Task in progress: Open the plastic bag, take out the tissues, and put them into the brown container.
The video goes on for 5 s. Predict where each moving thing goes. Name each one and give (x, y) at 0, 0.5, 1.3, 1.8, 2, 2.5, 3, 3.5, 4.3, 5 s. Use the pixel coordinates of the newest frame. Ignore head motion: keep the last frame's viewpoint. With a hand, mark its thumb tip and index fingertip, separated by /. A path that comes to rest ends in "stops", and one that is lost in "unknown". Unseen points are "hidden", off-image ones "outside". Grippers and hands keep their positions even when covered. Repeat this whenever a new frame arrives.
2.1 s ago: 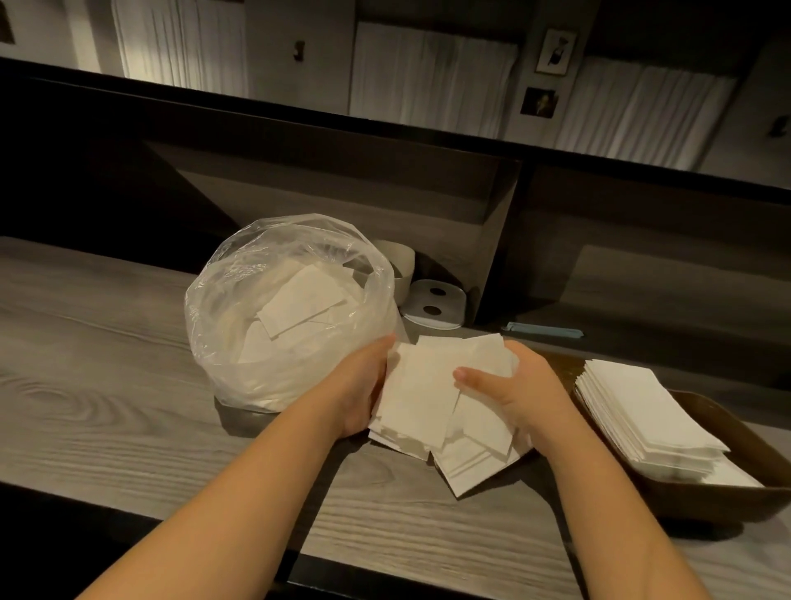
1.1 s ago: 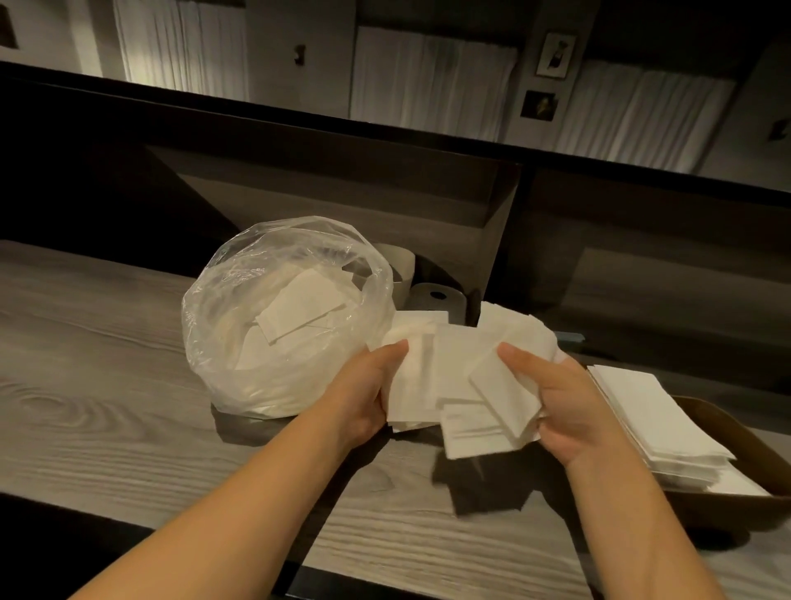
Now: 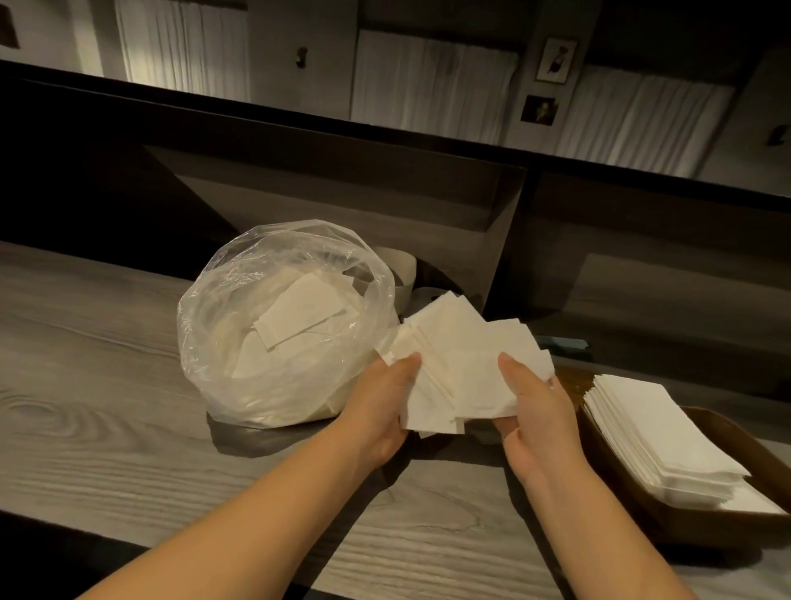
stack of white tissues: (460, 364) (458, 367) (447, 406) (443, 412) (445, 417) (463, 394) (458, 393) (455, 399) (454, 401) (455, 390)
left hand: (421, 355)/(425, 340) (419, 342)/(418, 337) (435, 371)/(438, 375) (429, 339)/(446, 365) (454, 400)/(455, 381) (453, 388)/(431, 326) (442, 413)/(435, 315) (441, 409)/(439, 334) (448, 426)/(451, 365) (431, 418)/(412, 369)
right hand: (497, 354)/(515, 340) (516, 341)/(530, 333) (487, 371)/(490, 354) (456, 381)/(467, 355) (456, 367)/(482, 337) (464, 402)/(490, 351) (467, 408)/(492, 349) (458, 423)/(484, 351) (466, 433)/(473, 424) (457, 428)/(481, 359)

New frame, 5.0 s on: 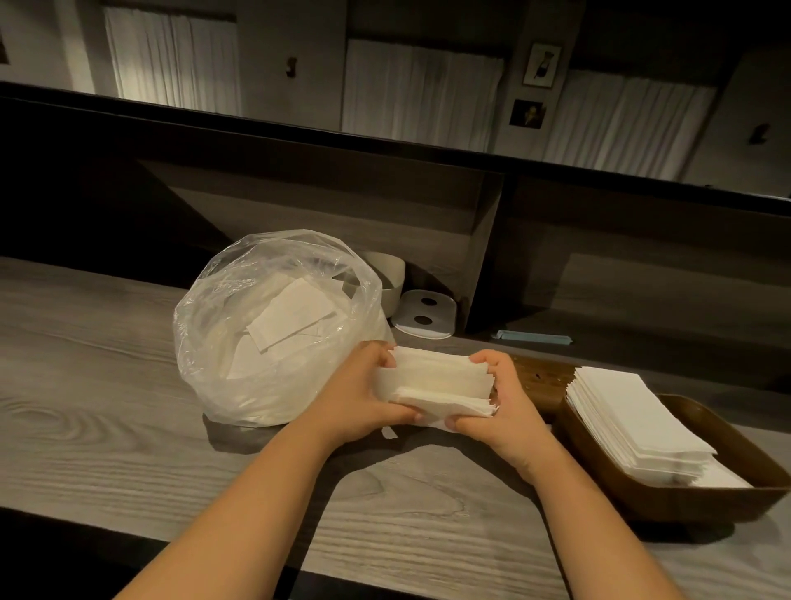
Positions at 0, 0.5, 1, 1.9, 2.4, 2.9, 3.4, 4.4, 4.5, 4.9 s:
stack of white tissues: (441, 386) (443, 387) (443, 389) (448, 404) (448, 406) (452, 399) (447, 410) (432, 394) (436, 383) (447, 388)
folded white tissue: hidden hidden hidden (420, 372) (422, 363) (441, 377) (430, 378) (292, 318) stops
left hand: (419, 413)/(400, 367) (430, 421)/(437, 403) (407, 341)/(433, 365) (412, 357)/(406, 360) (412, 330)/(415, 326) (440, 385)/(445, 364) (425, 344)/(440, 339) (413, 330)/(393, 278) (449, 407)/(410, 322) (419, 405)/(430, 369)
right hand: (443, 422)/(465, 355) (437, 420)/(471, 342) (450, 409)/(457, 383) (455, 423)/(461, 408) (452, 419)/(460, 402) (451, 414)/(455, 397) (451, 421)/(459, 404) (454, 410)/(456, 396) (454, 409)/(455, 397) (451, 411)/(468, 352)

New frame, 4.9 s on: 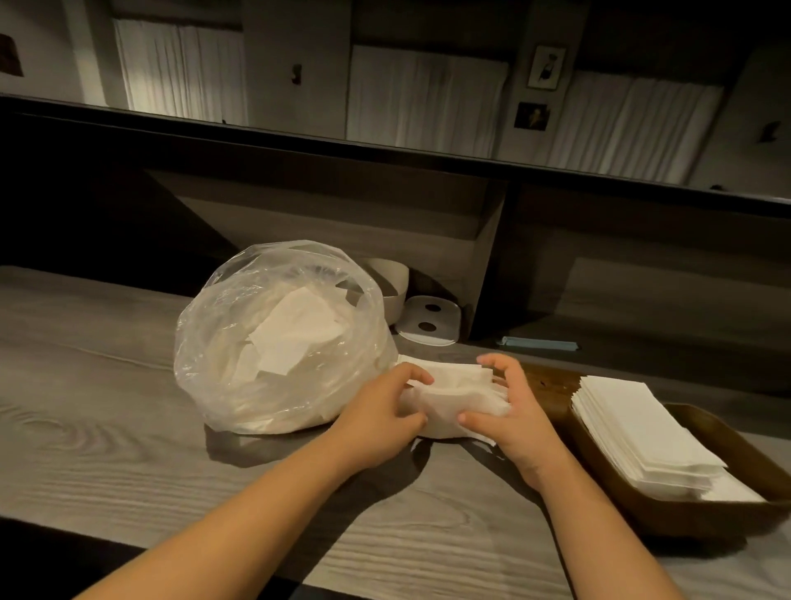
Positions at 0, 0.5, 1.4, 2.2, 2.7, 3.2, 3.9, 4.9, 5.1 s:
left hand: (423, 414)/(434, 378) (419, 422)/(430, 407) (411, 371)/(417, 358) (417, 369)/(419, 354) (445, 415)/(421, 337) (439, 410)/(428, 338) (448, 426)/(436, 335) (435, 422)/(430, 342) (436, 426)/(425, 341)
right hand: (455, 420)/(472, 360) (450, 425)/(474, 353) (473, 397)/(476, 373) (476, 369)/(465, 367) (457, 419)/(471, 369) (454, 416)/(474, 358) (446, 425)/(478, 346) (454, 425)/(462, 372) (457, 426)/(464, 406)

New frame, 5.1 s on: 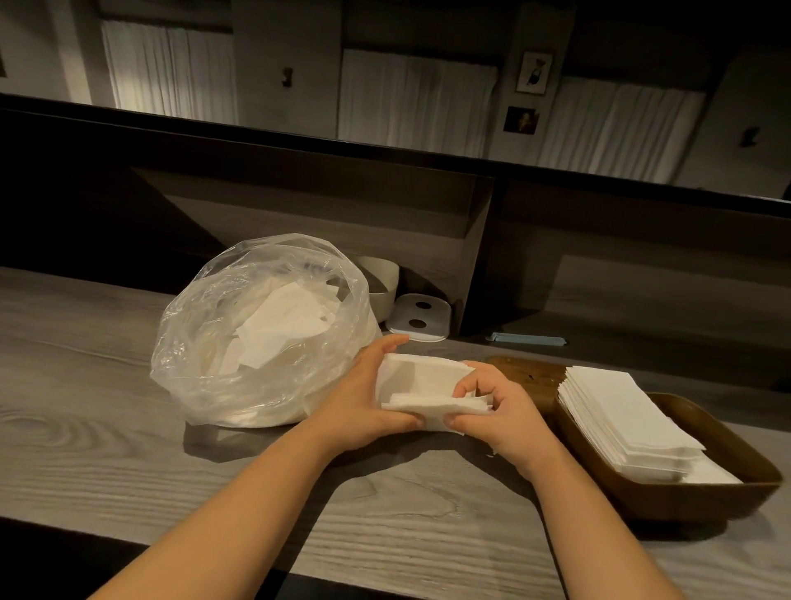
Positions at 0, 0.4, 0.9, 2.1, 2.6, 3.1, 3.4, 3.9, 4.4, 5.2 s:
stack of white tissues: (431, 391) (434, 393) (431, 395) (439, 394) (427, 405) (427, 403) (423, 392) (421, 390) (415, 400) (424, 378)
left hand: (425, 419)/(413, 335) (426, 430)/(424, 348) (420, 418)/(422, 348) (395, 393)/(407, 375) (387, 399)/(406, 368) (417, 401)/(408, 365) (395, 394)/(407, 352) (392, 385)/(401, 347) (405, 382)/(408, 363) (402, 374)/(396, 332)
right hand: (445, 419)/(452, 399) (431, 418)/(451, 355) (447, 382)/(451, 386) (475, 324)/(475, 326) (458, 304)/(445, 303) (458, 359)/(452, 371) (445, 377)/(427, 339) (488, 315)/(481, 313) (426, 384)/(423, 387) (483, 332)/(444, 341)

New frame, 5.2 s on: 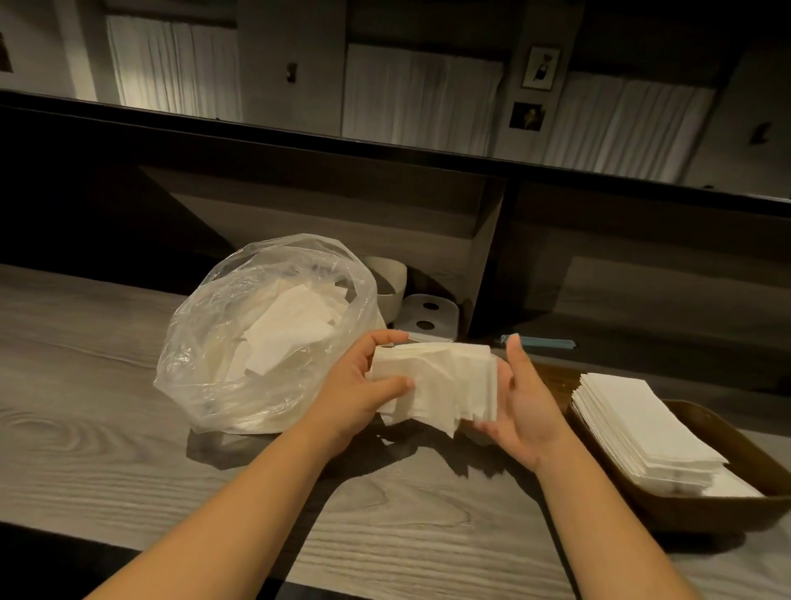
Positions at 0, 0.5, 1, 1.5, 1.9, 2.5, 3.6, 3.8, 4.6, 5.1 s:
stack of white tissues: (436, 384) (434, 408) (435, 423) (425, 446) (413, 393) (422, 400) (445, 392) (444, 392) (446, 404) (446, 395)
left hand: (414, 379)/(408, 337) (415, 413)/(415, 341) (426, 441)/(420, 337) (441, 414)/(443, 395) (405, 366)/(403, 367) (401, 358)/(411, 353) (445, 423)/(426, 329) (441, 428)/(430, 332) (424, 410)/(427, 338) (438, 424)/(431, 332)
right hand: (497, 337)/(457, 346) (445, 422)/(455, 363) (431, 437)/(445, 358) (429, 393)/(431, 349) (437, 416)/(443, 378) (432, 379)/(446, 360) (435, 408)/(472, 339) (432, 422)/(465, 338) (449, 406)/(464, 350) (437, 426)/(466, 344)

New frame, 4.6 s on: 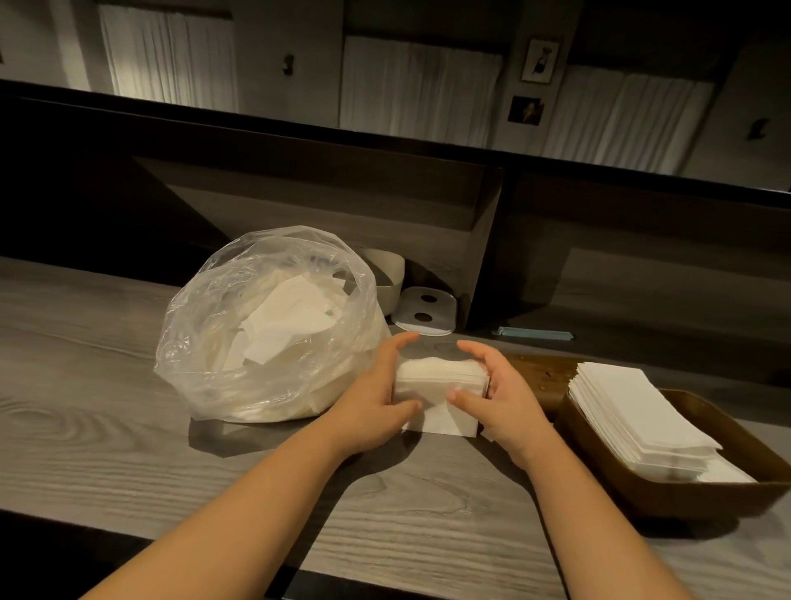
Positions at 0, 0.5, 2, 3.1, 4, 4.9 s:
stack of white tissues: (441, 393) (441, 384) (743, 342) (604, 400) stops
folded white tissue: (288, 317) (288, 317) (288, 317) (288, 317) (286, 325) (208, 276)
left hand: (419, 399)/(423, 328) (434, 412)/(427, 322) (688, 352)/(663, 308) (546, 359)/(547, 310) (259, 346)/(267, 311) (201, 277)/(203, 257)
right hand: (445, 395)/(459, 340) (433, 415)/(462, 335) (718, 326)/(717, 309) (524, 303)/(527, 335) (316, 322)/(307, 296) (298, 334)/(282, 310)

